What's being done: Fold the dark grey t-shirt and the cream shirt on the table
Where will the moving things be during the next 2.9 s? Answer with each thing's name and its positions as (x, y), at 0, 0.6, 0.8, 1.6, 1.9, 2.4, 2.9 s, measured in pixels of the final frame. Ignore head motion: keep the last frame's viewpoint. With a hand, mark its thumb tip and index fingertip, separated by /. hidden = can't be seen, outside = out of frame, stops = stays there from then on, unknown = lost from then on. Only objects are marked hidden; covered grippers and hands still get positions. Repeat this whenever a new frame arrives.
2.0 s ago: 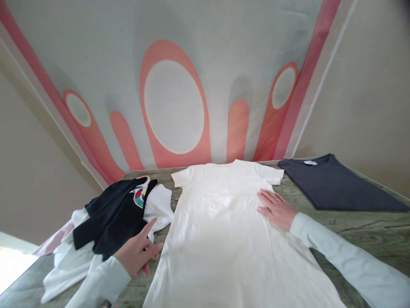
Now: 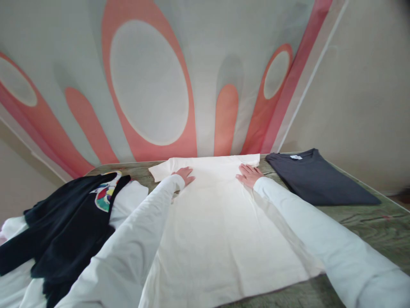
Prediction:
cream t-shirt: (217, 204) (216, 200) (218, 195) (216, 197) stops
left hand: (192, 178)/(190, 172) (173, 171)/(171, 166) (178, 170)/(173, 158) (175, 227)/(173, 206) (173, 238)/(173, 216) (147, 246)/(154, 234) (150, 254)/(148, 236)
right hand: (237, 175)/(239, 167) (252, 171)/(253, 166) (250, 166)/(250, 161) (255, 209)/(261, 193) (256, 218)/(259, 199) (279, 228)/(276, 211) (297, 232)/(293, 220)

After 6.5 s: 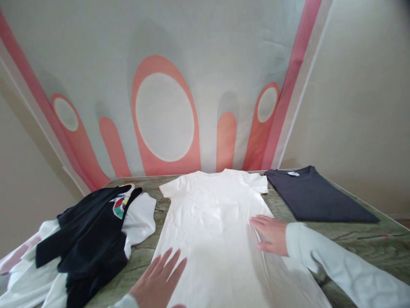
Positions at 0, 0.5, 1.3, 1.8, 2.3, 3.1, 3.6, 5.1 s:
cream t-shirt: (220, 229) (220, 229) (220, 229) (220, 229) (220, 229) (210, 217) (210, 214) (219, 216)
left hand: (183, 304)/(188, 261) (216, 222)/(214, 207) (216, 222)/(213, 207) (218, 224)/(213, 206) (197, 186)/(193, 180) (167, 187)/(161, 193) (182, 188)/(181, 186) (214, 182)/(212, 176)
right hand: (256, 246)/(247, 222) (230, 216)/(230, 201) (234, 186)/(240, 179) (222, 185)/(227, 178) (222, 185)/(226, 178) (222, 185)/(227, 178) (222, 184)/(226, 177) (235, 181)/(239, 175)

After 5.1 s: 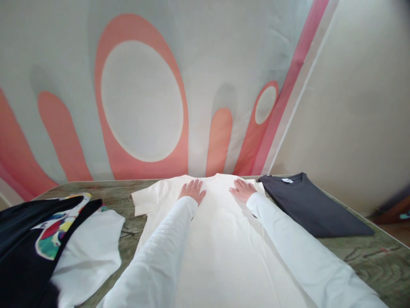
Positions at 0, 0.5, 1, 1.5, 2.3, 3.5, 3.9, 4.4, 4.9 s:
right hand: (229, 188)/(232, 181) (256, 189)/(252, 182) (252, 202)/(245, 196) (264, 198)/(263, 191) (264, 189)/(264, 185) (259, 201)/(258, 201) stops

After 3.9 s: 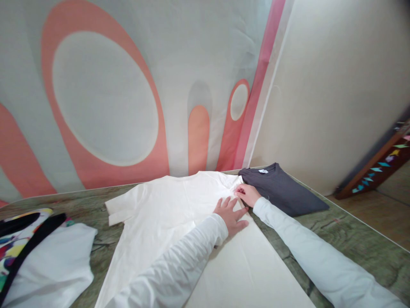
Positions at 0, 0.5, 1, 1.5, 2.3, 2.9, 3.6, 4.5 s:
left hand: (251, 223)/(249, 209) (269, 255)/(257, 219) (276, 264)/(261, 224) (240, 234)/(235, 212) (172, 201)/(169, 190) (240, 206)/(236, 193) outside/(292, 253) (305, 292)/(302, 295)
right hand: (236, 193)/(236, 194) (237, 193)/(236, 194) (237, 193)/(237, 194) (237, 192)/(237, 192) (231, 184)/(227, 182) (231, 182)/(227, 177) stops

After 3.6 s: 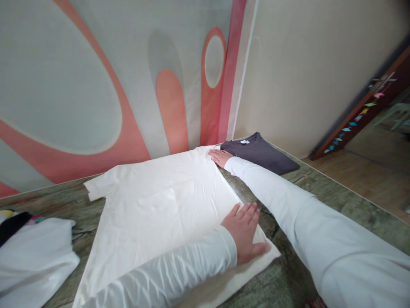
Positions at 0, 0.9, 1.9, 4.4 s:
cream t-shirt: (172, 205) (172, 206) (172, 217) (174, 213)
left hand: (272, 247)/(261, 210) (266, 237)/(266, 239) (210, 238)/(219, 215) (195, 192)/(187, 178)
right hand: (212, 158)/(208, 153) (212, 158)/(208, 153) (213, 161)/(208, 156) (209, 159)/(217, 155)

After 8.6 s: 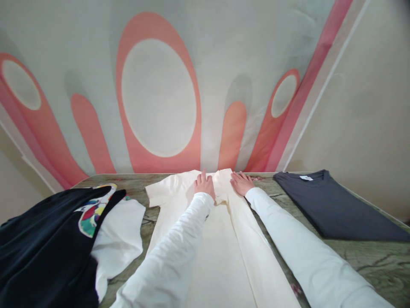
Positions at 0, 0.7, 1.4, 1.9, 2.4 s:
left hand: (211, 190)/(213, 179) (220, 192)/(213, 182) (208, 184)/(201, 181) (211, 180)/(203, 174) (208, 181)/(204, 179)
right hand: (232, 180)/(231, 175) (229, 177)/(229, 172) (224, 185)/(222, 178) (223, 185)/(222, 177) (225, 179)/(222, 178)

